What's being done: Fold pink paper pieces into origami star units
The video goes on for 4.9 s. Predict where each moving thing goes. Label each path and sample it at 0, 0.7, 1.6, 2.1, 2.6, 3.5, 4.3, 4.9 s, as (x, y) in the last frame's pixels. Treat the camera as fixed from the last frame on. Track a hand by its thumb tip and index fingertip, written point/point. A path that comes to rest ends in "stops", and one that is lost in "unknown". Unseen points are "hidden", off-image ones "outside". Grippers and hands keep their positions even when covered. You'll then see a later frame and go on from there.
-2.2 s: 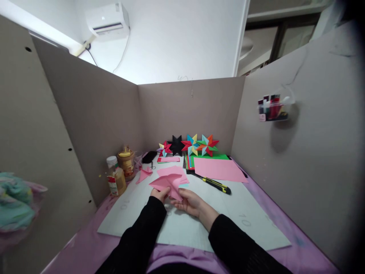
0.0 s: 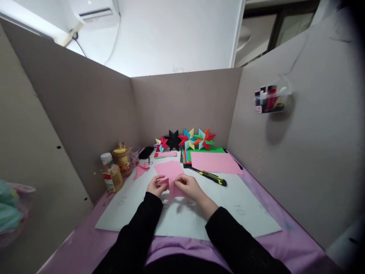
pink paper origami unit: (172, 186) (173, 185) (174, 187) (174, 186) (174, 181) (173, 178) (172, 177) (176, 180)
left hand: (169, 183)/(164, 177) (171, 185)/(167, 180) (173, 188)/(174, 181) (175, 187)/(173, 184) (169, 182)/(169, 179) (174, 186)/(171, 176) (174, 186)/(171, 175) (173, 186)/(173, 183)

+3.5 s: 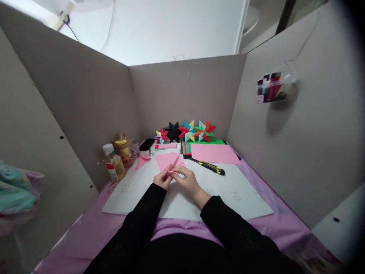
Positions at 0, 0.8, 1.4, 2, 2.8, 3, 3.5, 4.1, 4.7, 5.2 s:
pink paper origami unit: (173, 167) (172, 167) (175, 169) (174, 170) (177, 172) (175, 171) (170, 168) (175, 172) (173, 180) (170, 187)
left hand: (173, 175)/(171, 166) (174, 175)/(171, 165) (173, 174)/(172, 172) (170, 172)/(168, 171) (172, 174)/(172, 174) (170, 172)/(171, 174) (165, 169)/(165, 172) (170, 172)/(169, 175) (171, 173)/(169, 178) (154, 166)/(155, 169)
right hand: (174, 175)/(171, 171) (175, 172)/(171, 170) (175, 172)/(174, 174) (177, 169)/(181, 158) (176, 172)/(175, 163) (173, 175)/(174, 165) (176, 172)/(180, 165) (172, 176)/(174, 178) (173, 183)/(175, 183) (174, 192)/(175, 191)

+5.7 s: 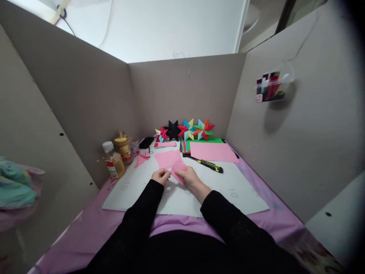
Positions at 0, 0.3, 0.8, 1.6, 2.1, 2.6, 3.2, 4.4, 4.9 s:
pink paper origami unit: (177, 171) (176, 172) (171, 167) (172, 170) (169, 180) (169, 181) (176, 168) (173, 170) (164, 161)
left hand: (171, 172)/(170, 175) (169, 172)/(169, 175) (167, 169)/(166, 174) (170, 171)/(167, 177) (164, 167)/(162, 173) (152, 163)/(152, 168) (172, 173)/(170, 176) (171, 173)/(166, 178) (163, 166)/(161, 171)
right hand: (176, 171)/(177, 171) (174, 172)/(176, 172) (176, 170)/(178, 173) (173, 174)/(174, 177) (174, 184)/(176, 185) (175, 185)/(178, 186) (176, 171)/(176, 172) (173, 174)/(175, 175) (178, 168)/(179, 168)

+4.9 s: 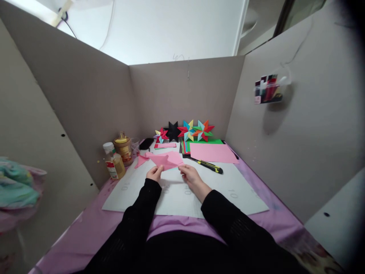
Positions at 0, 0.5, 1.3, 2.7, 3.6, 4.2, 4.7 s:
pink paper origami unit: (164, 162) (174, 163) (177, 176) (147, 149) (148, 153) stops
pink square paper sheet: (172, 157) (172, 157) (172, 157) (172, 157) (170, 168) (161, 162) (159, 161)
left hand: (164, 167)/(162, 172) (172, 172)/(170, 169) (163, 167)/(162, 171) (150, 175)/(152, 175) unknown
right hand: (178, 169)/(179, 169) (181, 165)/(181, 166) (181, 168)/(182, 165) (159, 145)/(158, 145) (170, 181)/(167, 172) (172, 182)/(171, 168) (176, 157)/(174, 155)

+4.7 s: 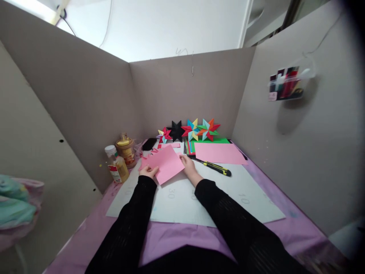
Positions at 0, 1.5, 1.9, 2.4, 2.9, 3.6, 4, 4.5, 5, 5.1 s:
pink square paper sheet: (164, 164) (168, 168) (171, 167) (172, 166) (172, 174) (174, 174) (177, 167) (175, 170) stops
left hand: (160, 168)/(155, 168) (178, 179)/(170, 163) (160, 167)/(160, 169) (158, 169)/(158, 164) (161, 171)/(162, 166) (168, 176)/(168, 167) (170, 175)/(168, 169) (168, 171)/(163, 167) (168, 172)/(163, 163) (168, 172)/(164, 163)
right hand: (181, 159)/(178, 157) (176, 184)/(175, 164) (186, 170)/(188, 160) (187, 170)/(191, 154) (182, 184)/(176, 179) (183, 173)/(182, 173) (186, 169)/(186, 171) (188, 166)/(189, 169) (186, 167)/(185, 168) (187, 167)/(186, 169)

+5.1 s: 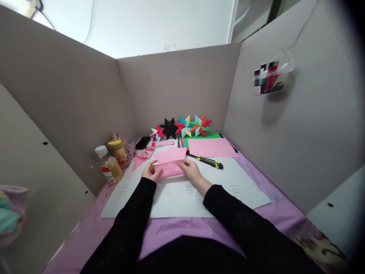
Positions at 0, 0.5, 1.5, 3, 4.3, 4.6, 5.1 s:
pink square paper sheet: (169, 169) (173, 170) (172, 176) (170, 177) (166, 180) (167, 180) (172, 178)
left hand: (162, 169)/(158, 161) (167, 172)/(166, 167) (166, 181)/(166, 177) (166, 183)/(168, 180) (160, 179)/(161, 176) (163, 182)/(163, 175) (169, 184)/(170, 180)
right hand: (180, 163)/(180, 165) (183, 161)/(182, 164) (181, 175)/(175, 172) (176, 182)/(171, 183) (176, 185)/(172, 185) (176, 184)/(172, 185) (180, 180)/(175, 181)

